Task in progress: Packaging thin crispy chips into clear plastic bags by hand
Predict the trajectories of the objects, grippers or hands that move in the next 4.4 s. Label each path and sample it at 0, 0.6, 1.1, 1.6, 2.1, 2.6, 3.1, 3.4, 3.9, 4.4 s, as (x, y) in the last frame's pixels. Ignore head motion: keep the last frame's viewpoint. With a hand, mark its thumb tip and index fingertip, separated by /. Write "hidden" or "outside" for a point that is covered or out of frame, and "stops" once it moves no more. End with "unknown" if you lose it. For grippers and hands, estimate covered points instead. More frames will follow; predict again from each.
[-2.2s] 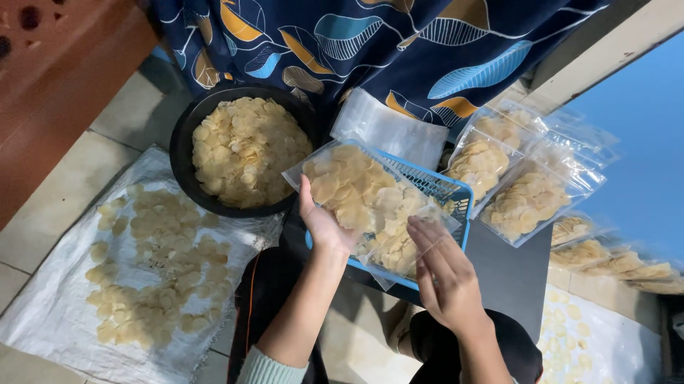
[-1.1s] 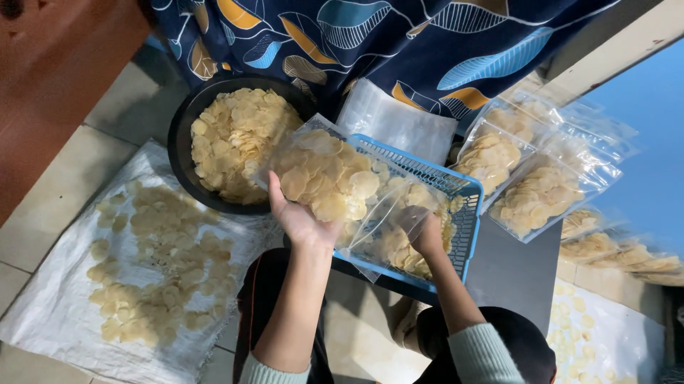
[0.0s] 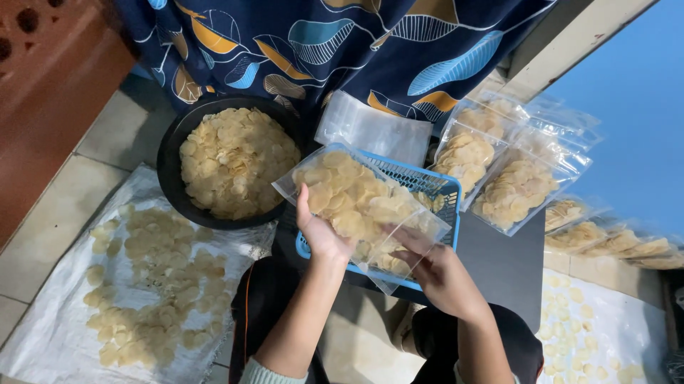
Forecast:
clear zip bag of chips: (360, 211) (359, 212) (359, 211) (333, 202) (325, 198) (305, 193) (301, 195) (302, 196) (303, 196) (309, 195)
left hand: (303, 188)/(327, 172) (299, 188)/(326, 171) (301, 188)/(327, 173) (269, 177)/(295, 170) (254, 174)/(284, 168) (238, 178)/(267, 172) stops
right hand: (403, 261)/(385, 228) (388, 279)/(378, 228) (384, 262)/(384, 219) (433, 213)/(427, 212) (408, 252)/(407, 247) (347, 221)/(355, 189) (360, 237)/(351, 212) (380, 245)/(382, 238) (375, 233)/(375, 216) (381, 217)/(383, 212)

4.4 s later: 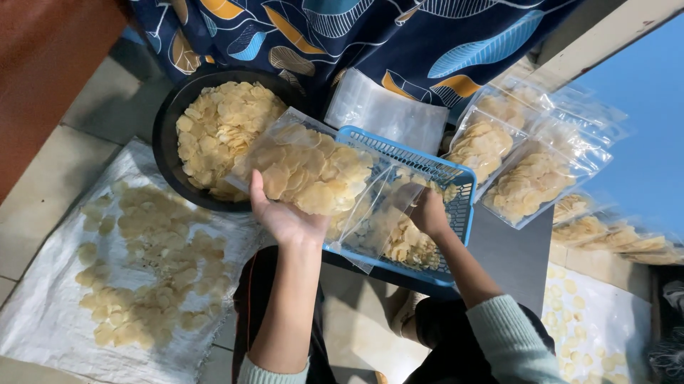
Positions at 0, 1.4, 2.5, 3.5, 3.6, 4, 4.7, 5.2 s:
clear zip bag of chips: (323, 183) (353, 186) (378, 193) (377, 199) (376, 197) (328, 184) (322, 181) (324, 177)
few thin yellow chips: hidden (412, 224) (392, 215) hidden hidden hidden hidden hidden
left hand: (245, 167)/(275, 159) (283, 160)/(307, 151) (309, 167)/(341, 147) (317, 170)/(345, 151) (316, 169)/(345, 151) (260, 158)/(288, 152) (248, 158)/(279, 155) (255, 155)/(287, 152)
right hand: (391, 206)/(392, 200) (420, 230)/(414, 238) (415, 268)/(396, 233) (400, 248)/(402, 202) (403, 245)/(405, 205) (440, 208)/(426, 204) (422, 211)/(425, 209) (435, 193)/(436, 187)

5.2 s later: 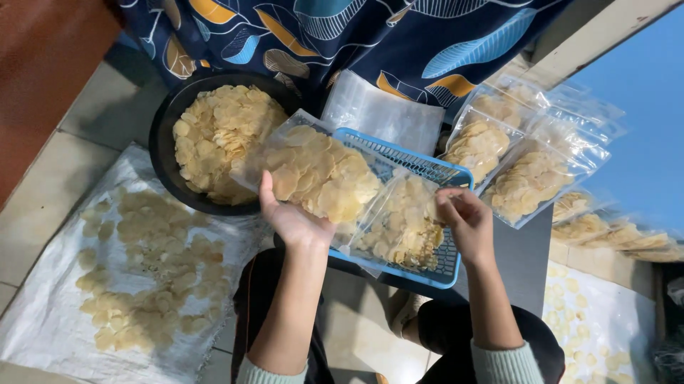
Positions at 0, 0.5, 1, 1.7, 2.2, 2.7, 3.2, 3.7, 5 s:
clear zip bag of chips: (325, 183) (353, 189) (365, 196) (374, 198) (373, 197) (382, 200) (379, 200) (384, 202) (388, 209)
thin yellow chip: (439, 199) (437, 237) (402, 197) hidden hidden hidden hidden hidden hidden
left hand: (255, 163)/(288, 159) (284, 164)/(308, 154) (300, 165)/(323, 158) (308, 176)/(339, 155) (300, 177)/(331, 152) (313, 176)/(347, 156) (312, 176)/(343, 158) (312, 176)/(346, 159) (326, 180)/(355, 165)
right hand: (436, 198)/(437, 193) (429, 234)/(433, 231) (433, 231)/(414, 189) (407, 250)/(410, 201) (410, 268)/(391, 231) (403, 272)/(378, 233) (408, 260)/(403, 209) (416, 264)/(407, 220) (411, 257)/(409, 207)

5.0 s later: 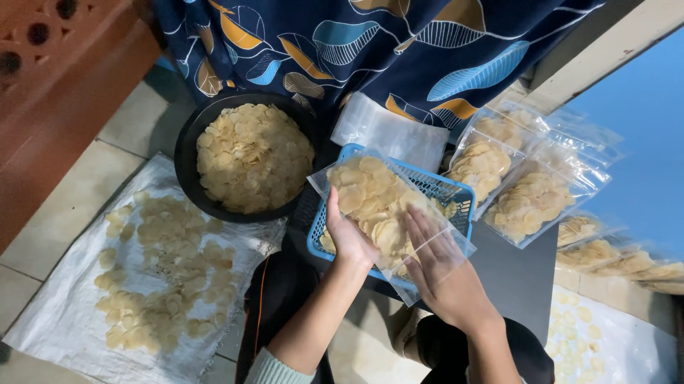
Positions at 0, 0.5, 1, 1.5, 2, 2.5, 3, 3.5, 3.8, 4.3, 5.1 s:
clear zip bag of chips: (389, 219) (393, 220) (369, 206) (328, 197) (327, 198) (343, 199) (373, 210) (374, 210) (390, 223) (391, 223) (351, 204)
thin yellow chip: hidden hidden hidden hidden hidden (448, 243) (391, 236) (370, 231) (372, 226) hidden hidden
left hand: (332, 189)/(360, 177) (334, 189)/(364, 178) (305, 184)/(334, 165) (256, 185)/(288, 172) (255, 185)/(289, 174) (283, 188)/(311, 163) (307, 189)/(337, 171) (309, 190)/(338, 172) (332, 194)/(361, 180) (334, 193)/(363, 184) (294, 188)/(318, 167)
right hand: (408, 262)/(406, 214) (405, 278)/(383, 239) (432, 267)/(421, 252) (418, 240)/(418, 228) (431, 237)/(428, 227) (456, 254)/(477, 248) (409, 270)/(399, 252) (404, 286)/(382, 250) (397, 277)/(377, 232) (403, 278)/(383, 235) (474, 252)/(463, 244)

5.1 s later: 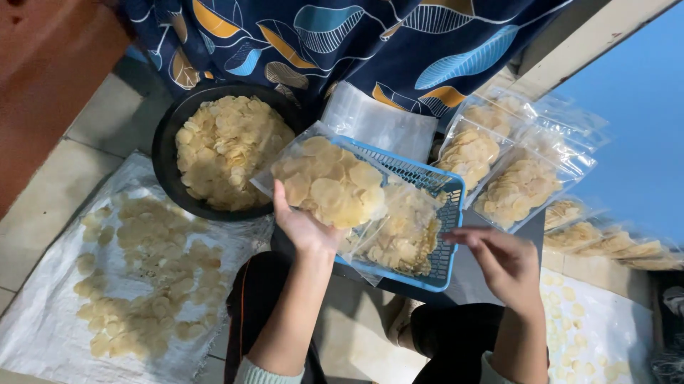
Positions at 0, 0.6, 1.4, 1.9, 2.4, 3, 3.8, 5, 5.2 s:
clear zip bag of chips: (340, 196) (336, 197) (332, 194) (334, 191) (343, 193) (370, 206) stops
thin yellow chip: hidden hidden hidden hidden (420, 247) (371, 234) hidden hidden hidden
left hand: (280, 183)/(304, 159) (264, 178)/(297, 167) (259, 177)/(291, 164) (259, 178)/(292, 164) (279, 181)/(305, 156) (304, 187)/(333, 167) stops
right hand: (467, 240)/(455, 232) (399, 219)/(403, 210) (378, 212)/(379, 206) (403, 222)/(407, 209) (436, 258)/(433, 257) (393, 276)/(374, 233) (397, 276)/(381, 234) (406, 286)/(398, 244) (396, 283)/(381, 247)

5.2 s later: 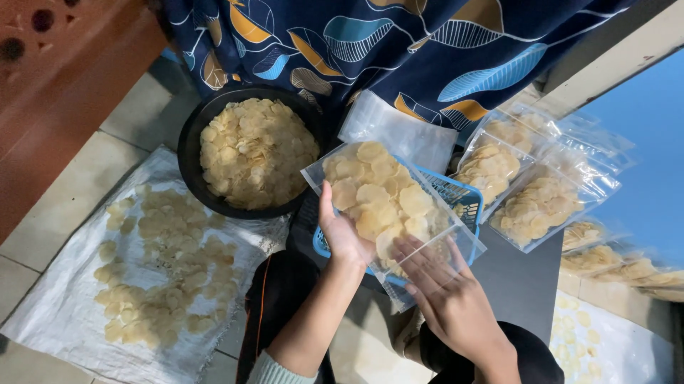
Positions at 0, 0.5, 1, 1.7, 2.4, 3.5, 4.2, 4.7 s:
right hand: (408, 288)/(396, 251) (397, 282)/(381, 240) (404, 290)/(390, 247) (404, 283)/(397, 238) (401, 289)/(390, 244) (404, 272)/(411, 224) (399, 287)/(381, 247) (398, 267)/(410, 217)

